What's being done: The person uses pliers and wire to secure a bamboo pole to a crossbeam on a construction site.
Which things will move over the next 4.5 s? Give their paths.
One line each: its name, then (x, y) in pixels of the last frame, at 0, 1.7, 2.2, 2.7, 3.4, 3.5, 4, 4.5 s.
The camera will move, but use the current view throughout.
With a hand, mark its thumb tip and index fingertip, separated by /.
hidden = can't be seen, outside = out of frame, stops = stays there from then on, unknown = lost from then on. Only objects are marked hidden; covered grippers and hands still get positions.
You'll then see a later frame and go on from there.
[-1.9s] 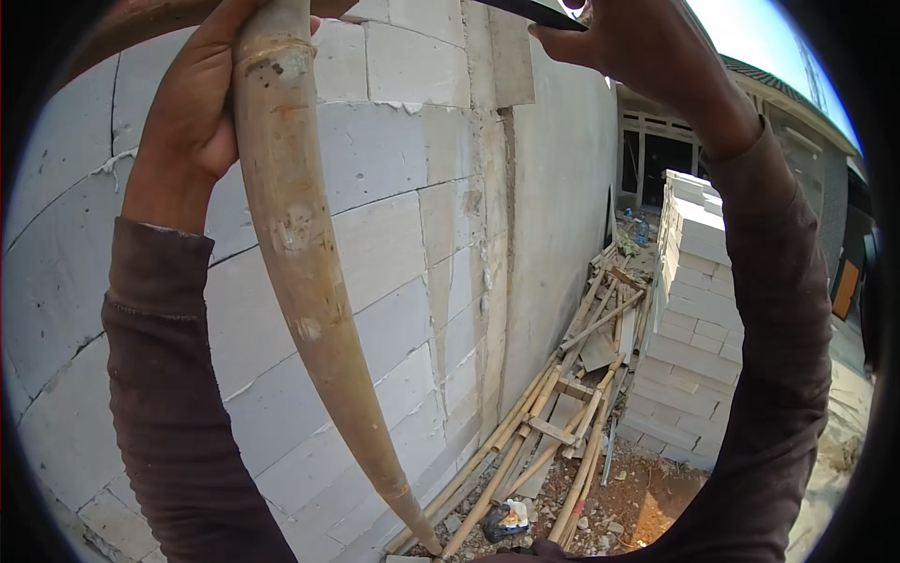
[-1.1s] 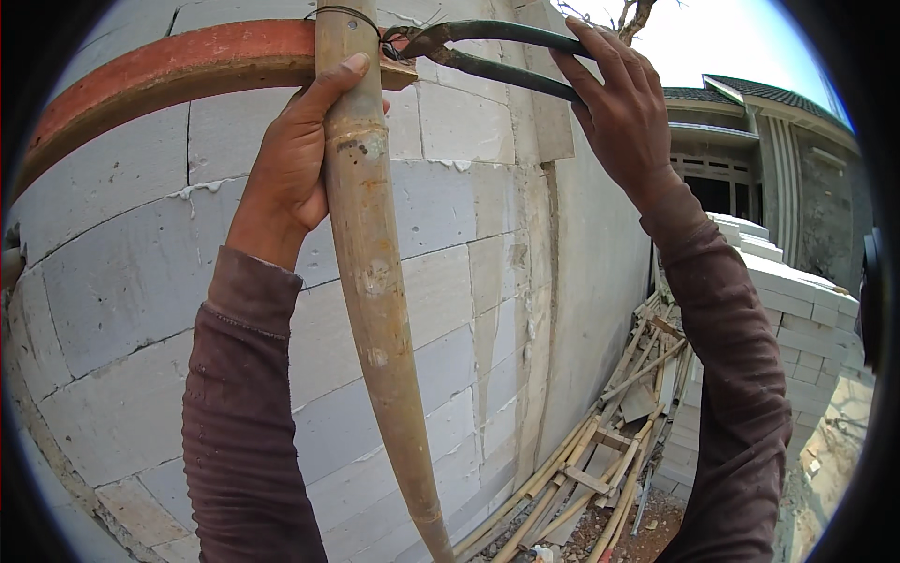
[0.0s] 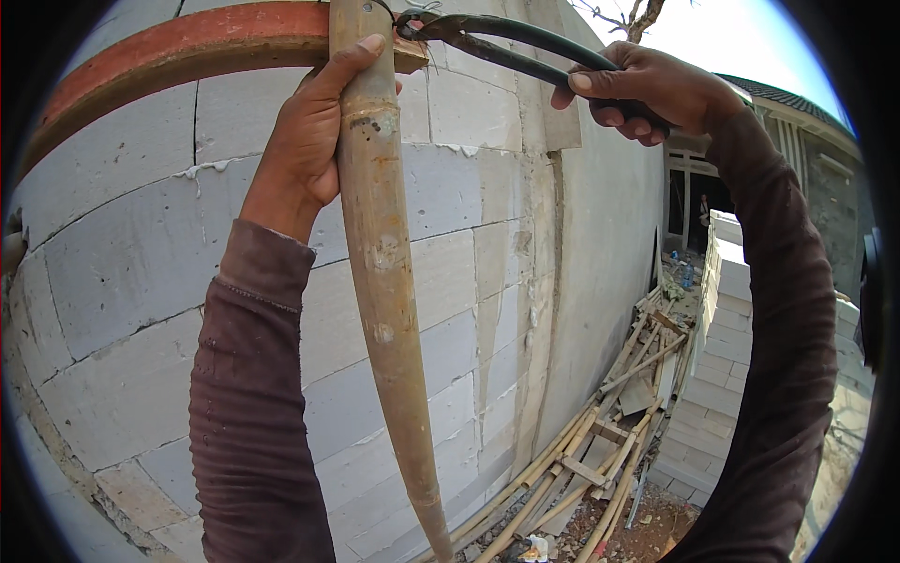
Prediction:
black long-handled pliers: (513, 45) hidden outside outside outside outside outside outside

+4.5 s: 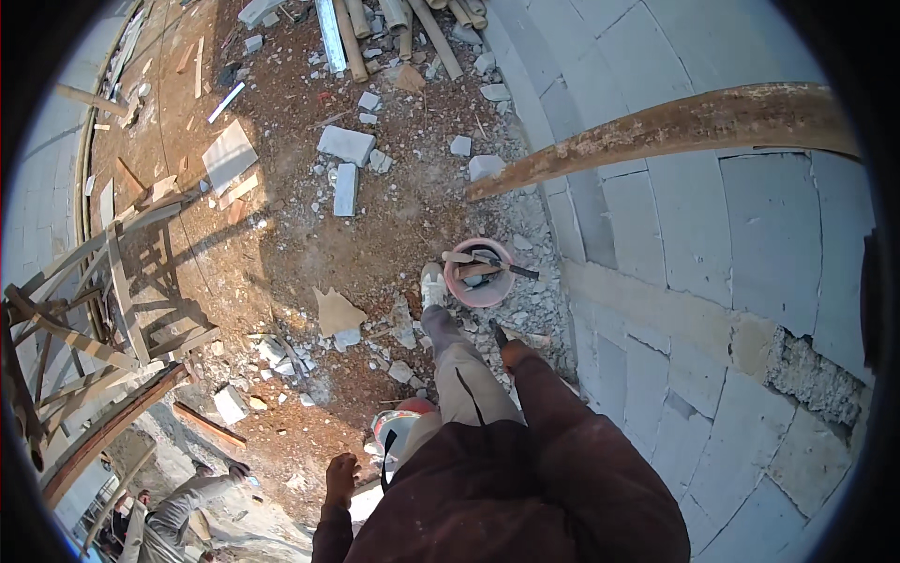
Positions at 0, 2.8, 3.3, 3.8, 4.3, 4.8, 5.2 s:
short split bamboo slat: (198, 68) (189, 62) (206, 70) (155, 60) (140, 54) (149, 147) (186, 398)
left hand: (352, 453)/(352, 452) (196, 89)/(196, 96) (208, 101)/(205, 106) (159, 78)/(160, 83) (124, 73)/(134, 72) (178, 179)/(206, 178) (303, 97)/(312, 98)
right hand: (506, 362)/(507, 360) (260, 31)/(280, 26) (248, 27)/(271, 18) (221, 20)/(225, 15) (159, 45)/(154, 53) (139, 164)/(137, 173) (169, 310)/(169, 326)

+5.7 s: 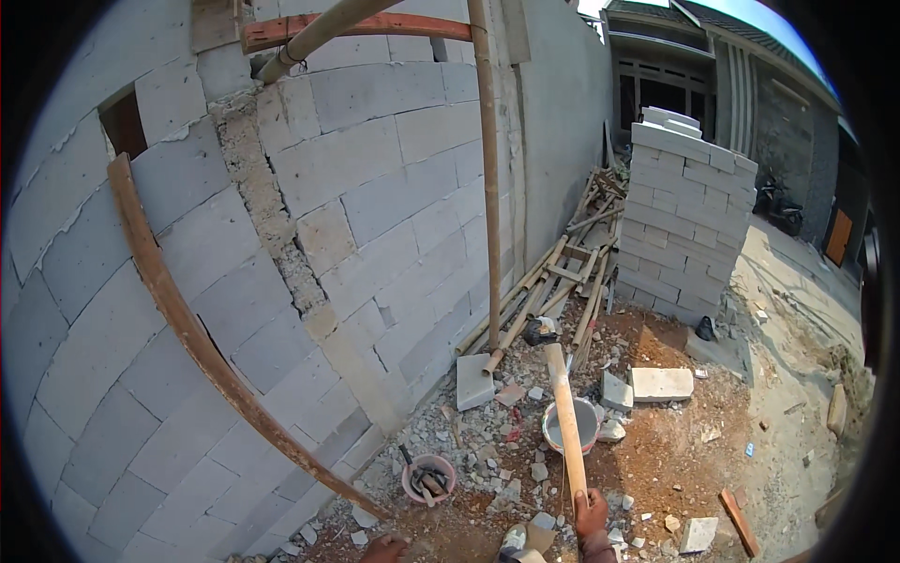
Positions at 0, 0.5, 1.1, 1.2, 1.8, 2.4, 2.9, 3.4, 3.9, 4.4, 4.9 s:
short split bamboo slat: (570, 429) (518, 190) (414, 52) (420, 53) (432, 69) (425, 70) (434, 80) (436, 80) (435, 71) (429, 79) (432, 89)
left hand: (407, 539)/(406, 538) (445, 430)/(444, 432) (416, 325)/(413, 329) (414, 310)/(411, 314) (440, 185)/(437, 184) (453, 85)/(443, 85) (484, 156)/(478, 148) (493, 153)/(489, 150) (492, 146)/(485, 140) (489, 155)/(488, 153) (486, 152)/(479, 147)
right hand: (578, 489)/(579, 494) (547, 268)/(555, 254) (448, 91)/(455, 75) (448, 88)/(454, 71) (440, 87)/(449, 68) (450, 101)/(455, 81) (448, 102)/(452, 82) (451, 101)/(455, 82) (471, 105)/(486, 82) (457, 112)/(464, 85) (455, 107)/(451, 98)

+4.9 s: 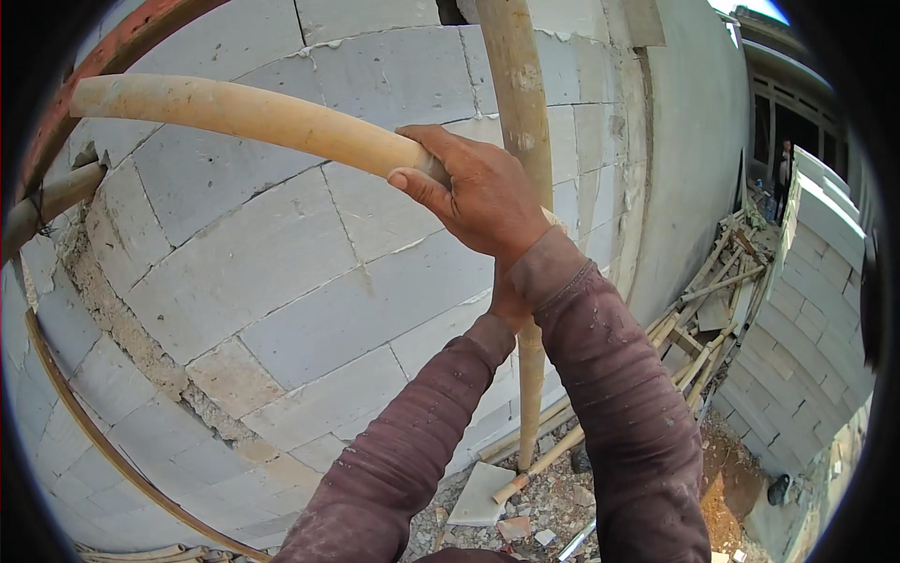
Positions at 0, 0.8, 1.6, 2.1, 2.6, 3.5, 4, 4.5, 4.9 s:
short split bamboo slat: (316, 129) (692, 80) outside outside outside (628, 562) (701, 474) (732, 465) (726, 423)
left hand: (546, 256)/(538, 232) (575, 247)/(532, 207) (575, 227)/(547, 201) (512, 208)/(514, 195) (476, 223)/(454, 190) unknown
right hand: (392, 179)/(409, 136) (693, 87)/(661, 104) outside outside outside outside (702, 489)/(704, 493) (731, 470)/(734, 474) (742, 434)/(743, 433)

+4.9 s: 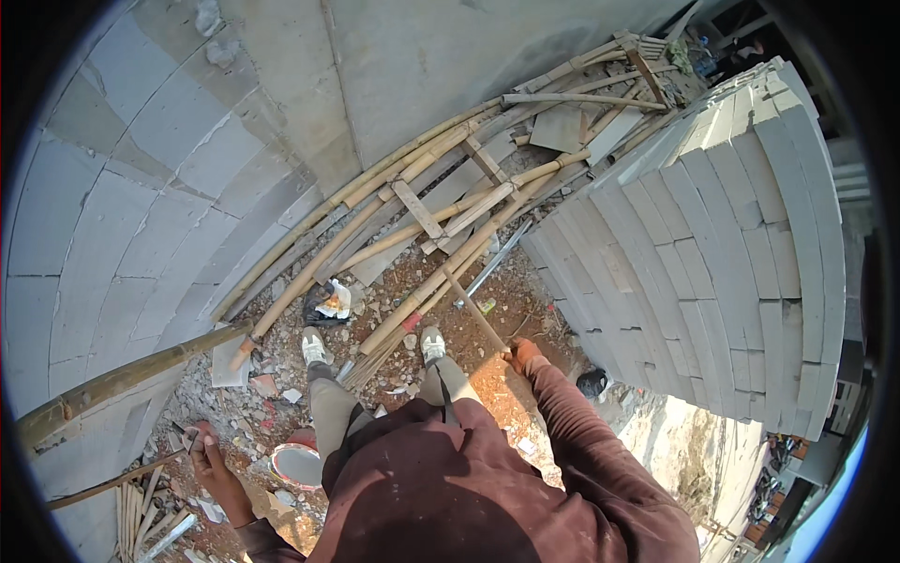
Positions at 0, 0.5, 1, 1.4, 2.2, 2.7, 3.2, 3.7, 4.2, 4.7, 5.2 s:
short split bamboo slat: (482, 324) (335, 377) (332, 465) (296, 490) (281, 496) (220, 483) (245, 548) hidden hidden hidden hidden
left hand: (205, 438)/(206, 430) (374, 416)/(355, 408) (339, 450)/(345, 435) (289, 478)/(295, 464) (261, 477)/(266, 462) (201, 469)/(206, 456) (262, 536)/(261, 525) (280, 510)/(280, 497) (224, 489)/(228, 481) unknown
right hand: (500, 353)/(508, 347) (422, 380)/(414, 369) (379, 399)/(360, 398) (318, 422)/(309, 412) (265, 417)/(256, 409) (225, 405)/(212, 403) (224, 485)/(214, 477) unknown

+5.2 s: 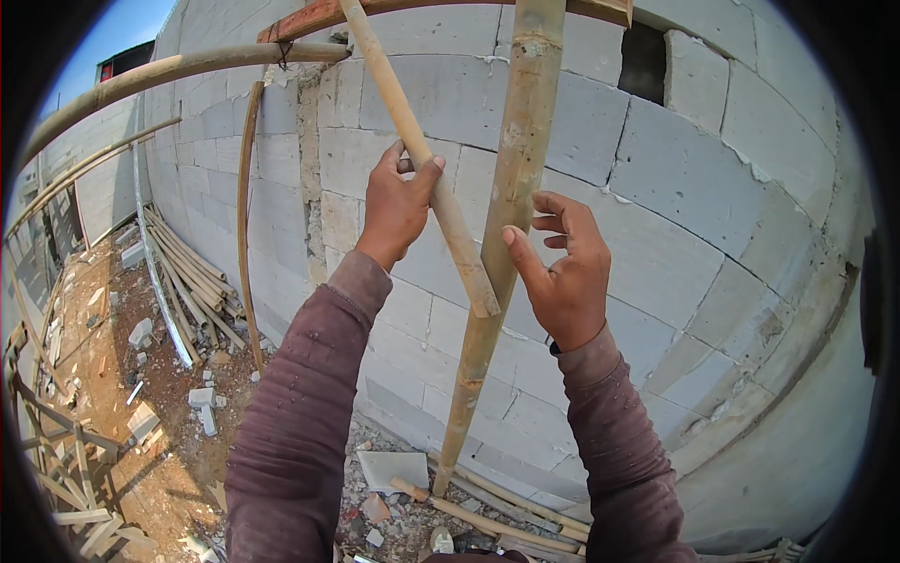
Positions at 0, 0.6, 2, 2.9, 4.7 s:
short split bamboo slat: (422, 155) (417, 153) (437, 136) (443, 150) (425, 307)
left hand: (441, 157)/(412, 141) (439, 160)/(407, 147) (496, 222)/(517, 222) (510, 278)/(531, 260) (336, 250)/(364, 244)
right hand: (505, 234)/(541, 195) (465, 302)/(499, 252) (484, 305)/(525, 271) (488, 306)/(528, 273) (539, 337)/(551, 298)

